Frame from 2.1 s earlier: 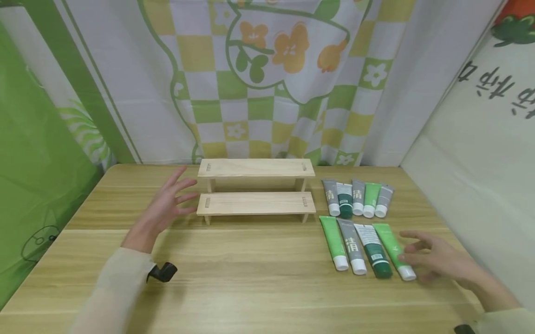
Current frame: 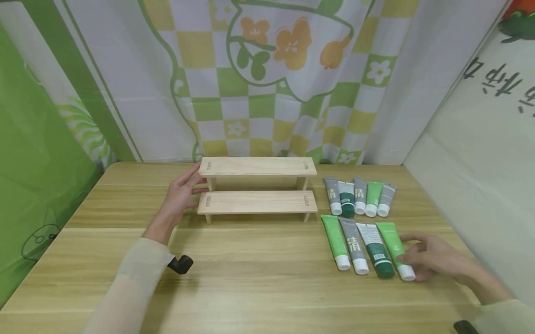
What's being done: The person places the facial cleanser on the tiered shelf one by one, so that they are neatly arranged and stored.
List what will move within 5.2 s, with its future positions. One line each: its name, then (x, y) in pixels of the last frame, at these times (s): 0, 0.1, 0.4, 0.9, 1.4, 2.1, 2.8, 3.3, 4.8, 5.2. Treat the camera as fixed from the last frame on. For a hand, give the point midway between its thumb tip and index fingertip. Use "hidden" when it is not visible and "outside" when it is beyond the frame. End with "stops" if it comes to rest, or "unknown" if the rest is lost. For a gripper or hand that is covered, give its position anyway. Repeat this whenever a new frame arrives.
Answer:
light green tube with white cap: (395, 250) (394, 250) (395, 244) (384, 231) (361, 215) (329, 192) (294, 171) (271, 157) (222, 137) (215, 137)
right hand: (402, 247) (402, 247) (403, 243) (390, 230) (367, 215) (334, 194) (300, 175) (277, 162) (228, 143) (221, 143)

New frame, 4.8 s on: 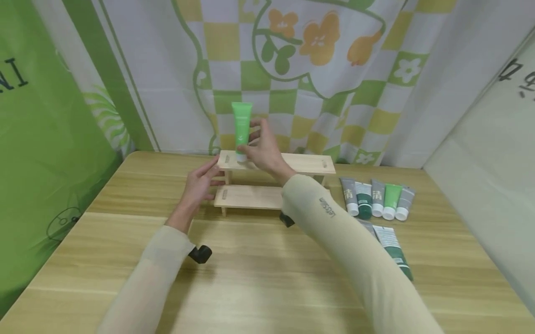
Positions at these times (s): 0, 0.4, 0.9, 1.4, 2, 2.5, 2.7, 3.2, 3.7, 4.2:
light green tube with white cap: (242, 131) (235, 131) (231, 131) stops
right hand: (248, 137) (241, 137) (237, 139) (237, 140) (237, 141) (238, 144) (240, 145) (259, 150) (286, 168) (323, 186)

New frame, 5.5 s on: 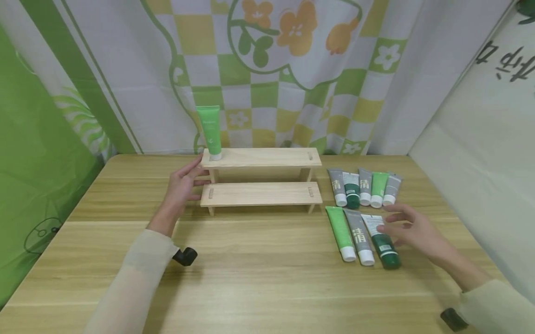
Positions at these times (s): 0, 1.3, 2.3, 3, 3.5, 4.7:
white and dark green tube: (381, 241) (380, 241) (376, 240) (373, 237) (363, 226) (305, 187)
right hand: (382, 216) (386, 231) (385, 230) (381, 227) (372, 217) (314, 180)

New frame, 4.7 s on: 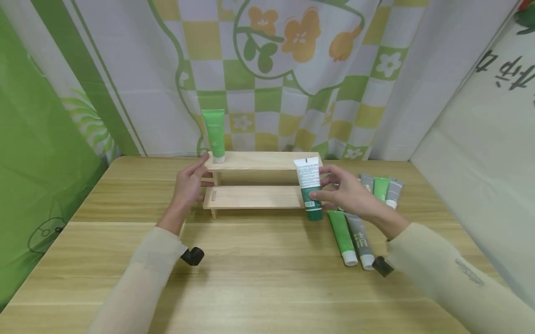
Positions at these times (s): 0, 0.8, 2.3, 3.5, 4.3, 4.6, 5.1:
white and dark green tube: (310, 188) (274, 154) (246, 136) stops
right hand: (316, 183) (281, 152) (252, 136) (250, 138) (254, 143) (263, 148) (292, 165)

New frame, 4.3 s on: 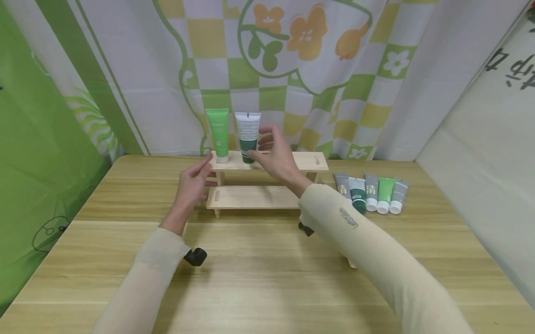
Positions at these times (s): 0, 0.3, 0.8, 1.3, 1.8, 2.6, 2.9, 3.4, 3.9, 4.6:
gray tube with white cap: (351, 264) (351, 264) (351, 264) (351, 264) (351, 264) (351, 264) (351, 264) (376, 242) stops
right hand: (258, 143) (267, 148) (297, 166) (337, 195) (367, 218) (377, 235) (373, 235) (369, 235) stops

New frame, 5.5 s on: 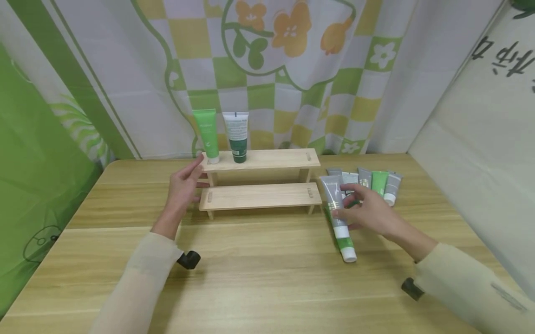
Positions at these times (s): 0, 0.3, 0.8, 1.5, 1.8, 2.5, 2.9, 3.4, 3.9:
gray tube with white cap: (335, 206) (323, 191) (298, 162) (276, 136) (270, 133) (266, 133) stops
right hand: (339, 198) (327, 184) (302, 157) (281, 134) (275, 131) stops

